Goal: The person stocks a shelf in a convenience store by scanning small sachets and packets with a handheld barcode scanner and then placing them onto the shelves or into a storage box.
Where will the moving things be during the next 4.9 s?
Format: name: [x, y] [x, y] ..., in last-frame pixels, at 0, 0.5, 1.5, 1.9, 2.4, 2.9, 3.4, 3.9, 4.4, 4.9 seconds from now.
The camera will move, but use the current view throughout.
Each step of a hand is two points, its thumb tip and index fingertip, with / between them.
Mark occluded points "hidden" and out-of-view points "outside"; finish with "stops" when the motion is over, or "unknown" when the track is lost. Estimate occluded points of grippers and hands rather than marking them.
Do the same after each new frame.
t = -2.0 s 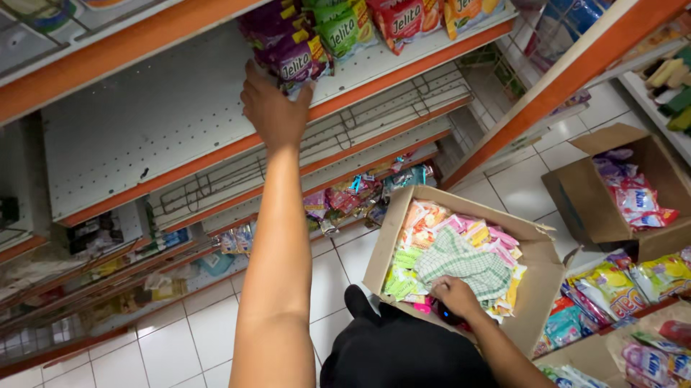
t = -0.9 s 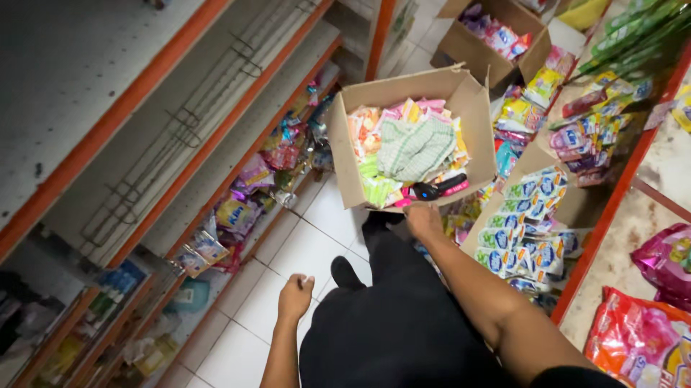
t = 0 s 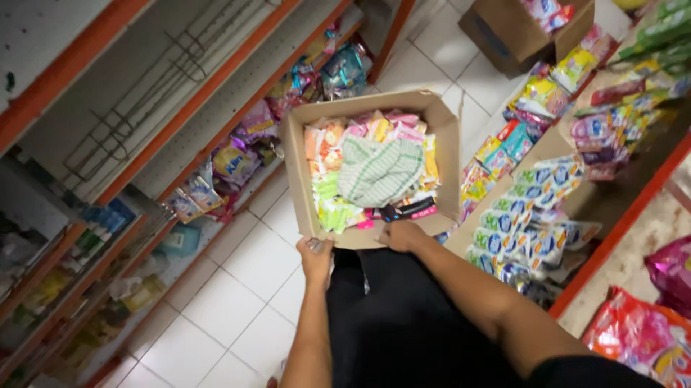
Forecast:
open cardboard box of soap packets: [373, 170] [375, 177] [385, 175] [391, 172] [378, 180] stops
green checked cloth: [379, 170] [379, 170] [379, 170] [379, 170] [379, 170] [339, 203] [288, 223] [289, 225] [375, 142] [379, 156]
black handheld barcode scanner: [397, 211] [397, 211] [397, 211] [397, 211] [397, 211] [397, 211] [397, 211] [397, 211] [397, 211] [382, 236]
yellow Harmony soap packet: hidden hidden hidden hidden [341, 219] [319, 238] [306, 238] [293, 227] [293, 260] [303, 268]
left hand: [331, 242]/[314, 240] [339, 240]/[326, 232] [342, 232]/[326, 225] [340, 242]/[325, 235] [341, 216]/[343, 212] [312, 237]/[311, 225] [307, 228]/[313, 213] [271, 233]/[289, 223] [251, 253]/[289, 230] [281, 261]/[308, 238]
right hand: [376, 244]/[385, 239] [395, 258]/[397, 246] [393, 195]/[391, 185] [422, 177]/[423, 155] [372, 234]/[355, 216] [354, 211]/[355, 203] [311, 226]/[318, 192] [318, 227]/[307, 229] [378, 201]/[378, 193] [398, 246]/[395, 227]

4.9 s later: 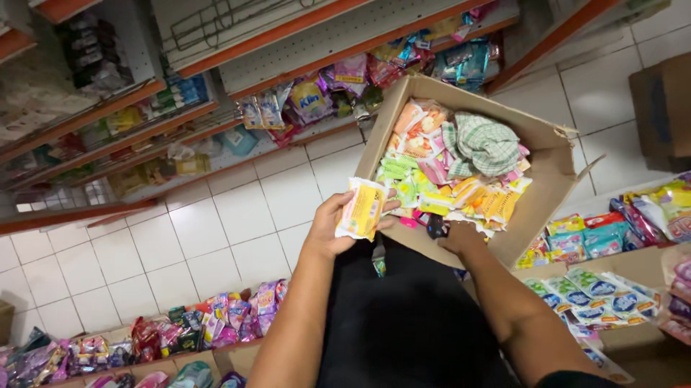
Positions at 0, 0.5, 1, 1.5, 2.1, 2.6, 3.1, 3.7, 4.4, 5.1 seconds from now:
green checked cloth: [482, 145] [482, 145] [482, 145] [482, 145] [482, 145] [482, 145] [482, 145] [482, 145] [482, 145] [420, 179]
black handheld barcode scanner: [437, 226] [413, 218] [409, 219] [407, 217] [450, 235] stops
yellow Harmony soap packet: [363, 209] [360, 195] [356, 204] [353, 197] [316, 153] outside outside hidden hidden hidden
yellow Harmony soap packet: hidden hidden hidden hidden hidden hidden hidden hidden [474, 193] [429, 237]
left hand: [349, 191]/[380, 186] [362, 177]/[370, 180] [356, 184]/[361, 185] [349, 179]/[354, 180] [280, 125]/[312, 133] outside outside [412, 184]/[404, 172] [400, 217]/[395, 206] [430, 220]/[437, 204]
right hand: [438, 245]/[445, 228] [423, 246]/[425, 225] [413, 245]/[413, 220] [415, 246]/[416, 223] [393, 177]/[391, 176] outside [428, 177]/[427, 179] [471, 181]/[482, 168] [471, 189]/[482, 197] [444, 201]/[443, 186]

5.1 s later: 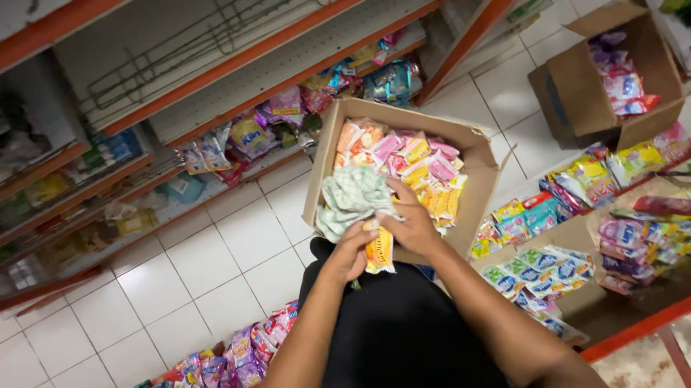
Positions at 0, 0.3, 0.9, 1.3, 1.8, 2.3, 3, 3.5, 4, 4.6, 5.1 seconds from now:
green checked cloth: [356, 197] [351, 187] [334, 257] [360, 200] [333, 217] [352, 193] [419, 158] stops
black handheld barcode scanner: [406, 239] [406, 239] [406, 239] [406, 239] [406, 239] [400, 238] [394, 238] [375, 226] [363, 227] [407, 235] [407, 235]
yellow Harmony soap packet: [379, 249] [378, 232] hidden hidden hidden [316, 242] [302, 248] [310, 244] [303, 238] [257, 176] outside
left hand: [377, 233]/[382, 215] [376, 210]/[385, 208] [331, 205]/[354, 211] [334, 205]/[350, 194] [327, 200]/[336, 186] [309, 204]/[321, 195] [286, 231]/[302, 228] [301, 219]/[304, 226] [294, 215]/[298, 217] [241, 158]/[261, 144] [202, 12]/outside
right hand: [383, 213]/[381, 199] [391, 189]/[385, 189] [340, 224]/[345, 189] [380, 165]/[373, 154] [340, 216]/[330, 201] [381, 179]/[384, 178] [391, 253]/[402, 238] [381, 251]/[379, 233] [372, 261]/[367, 237] [318, 177]/[316, 164] outside

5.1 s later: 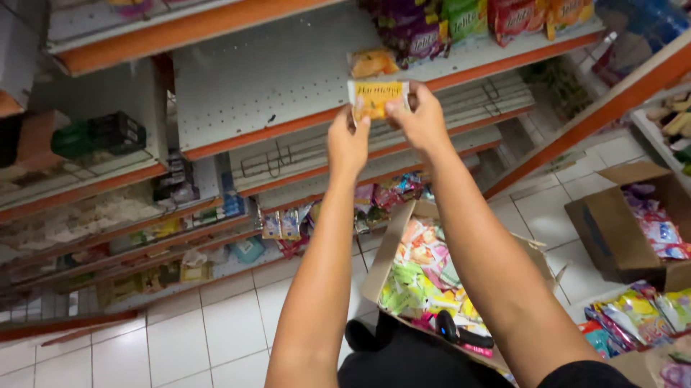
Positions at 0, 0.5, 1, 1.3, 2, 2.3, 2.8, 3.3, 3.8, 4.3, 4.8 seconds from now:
open cardboard box of soap packets: [453, 282] [453, 282] [453, 282] [459, 270] stops
green checked cloth: [477, 252] [477, 252] [477, 252] [477, 252] [477, 252] [477, 252] [482, 249] [457, 295] [461, 274] [435, 319] [478, 242]
yellow Harmony soap packet: [378, 99] [378, 53] [367, 62] stops
yellow Harmony soap packet: hidden hidden hidden [496, 292] [483, 291] [450, 310] [410, 312] [430, 300] [419, 285] [408, 272] [399, 295]
left hand: [366, 119]/[356, 105] [363, 79]/[356, 72] [375, 125]/[355, 110] [400, 249]/[391, 239] [426, 300]/[419, 290] [450, 285]/[450, 286] [397, 280]/[415, 289] [421, 279]/[439, 280] [427, 260]/[447, 263] [410, 269]/[408, 273] [378, 283]/[391, 280]
right hand: [391, 107]/[399, 87] [392, 71]/[397, 63] [445, 198]/[447, 195] [487, 303]/[496, 302] [488, 292]/[490, 293] [464, 314]/[457, 314] [478, 269]/[508, 253] [480, 294]/[479, 290] [445, 269]/[450, 258] [428, 294]/[418, 290] [474, 291]/[482, 290]

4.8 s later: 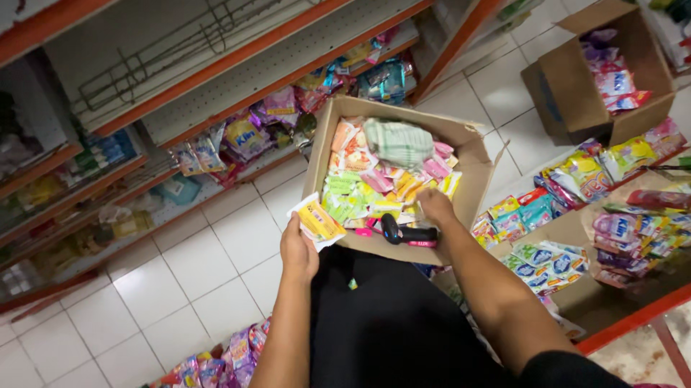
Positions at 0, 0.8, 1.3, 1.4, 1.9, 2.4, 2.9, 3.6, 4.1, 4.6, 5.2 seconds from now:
black handheld barcode scanner: [403, 232] [389, 217] [366, 229] [362, 232] [402, 220] [411, 229] stops
yellow Harmony soap packet: [318, 222] [335, 232] [329, 220] [330, 219] [298, 222] [285, 106] outside outside outside outside outside
left hand: [292, 214]/[309, 208] [316, 206]/[323, 219] [309, 201]/[313, 208] [310, 201]/[313, 209] [262, 207]/[286, 207] [217, 97]/[244, 76] outside outside outside outside [184, 9]/outside
right hand: [411, 197]/[421, 193] [393, 241]/[396, 228] [384, 264]/[369, 236] [380, 266]/[365, 237] [394, 241]/[403, 226] [285, 118]/[281, 104] outside outside outside outside [331, 58]/[341, 50]

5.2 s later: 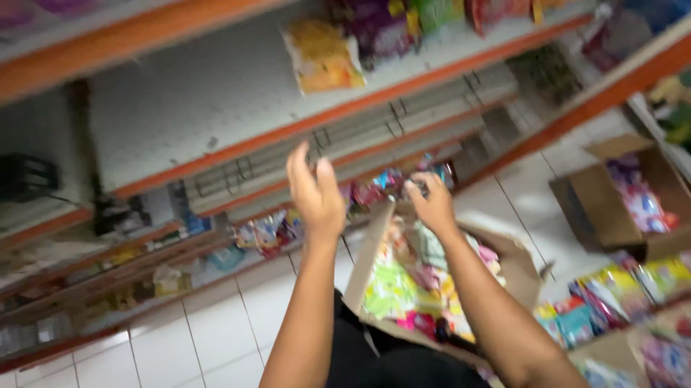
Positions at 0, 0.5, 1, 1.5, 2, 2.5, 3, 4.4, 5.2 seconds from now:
green checked cloth: [434, 248] [434, 248] [434, 248] [434, 248] [434, 248] [433, 249] [486, 302] [500, 259] [500, 259]
black handheld barcode scanner: [451, 334] [451, 334] [451, 334] [451, 334] [451, 334] [451, 334] [451, 334] [472, 338] [474, 306]
yellow Harmony soap packet: hidden hidden hidden [471, 312] [417, 331] [410, 312] hidden [427, 283] [451, 274]
left hand: [322, 168]/[305, 149] [410, 332]/[398, 315] [413, 352]/[401, 337] [415, 340]/[406, 329] [418, 307]/[417, 305] [402, 292]/[409, 294] [451, 282]/[460, 285] [431, 257]/[435, 271] [453, 255]/[459, 263]
right hand: [409, 188]/[416, 180] [465, 289]/[479, 267] [447, 287]/[459, 267] [477, 303]/[482, 301] [432, 323]/[431, 317] [430, 266]/[430, 268] [458, 310]/[477, 287] [477, 335]/[487, 334] [496, 340]/[497, 318]

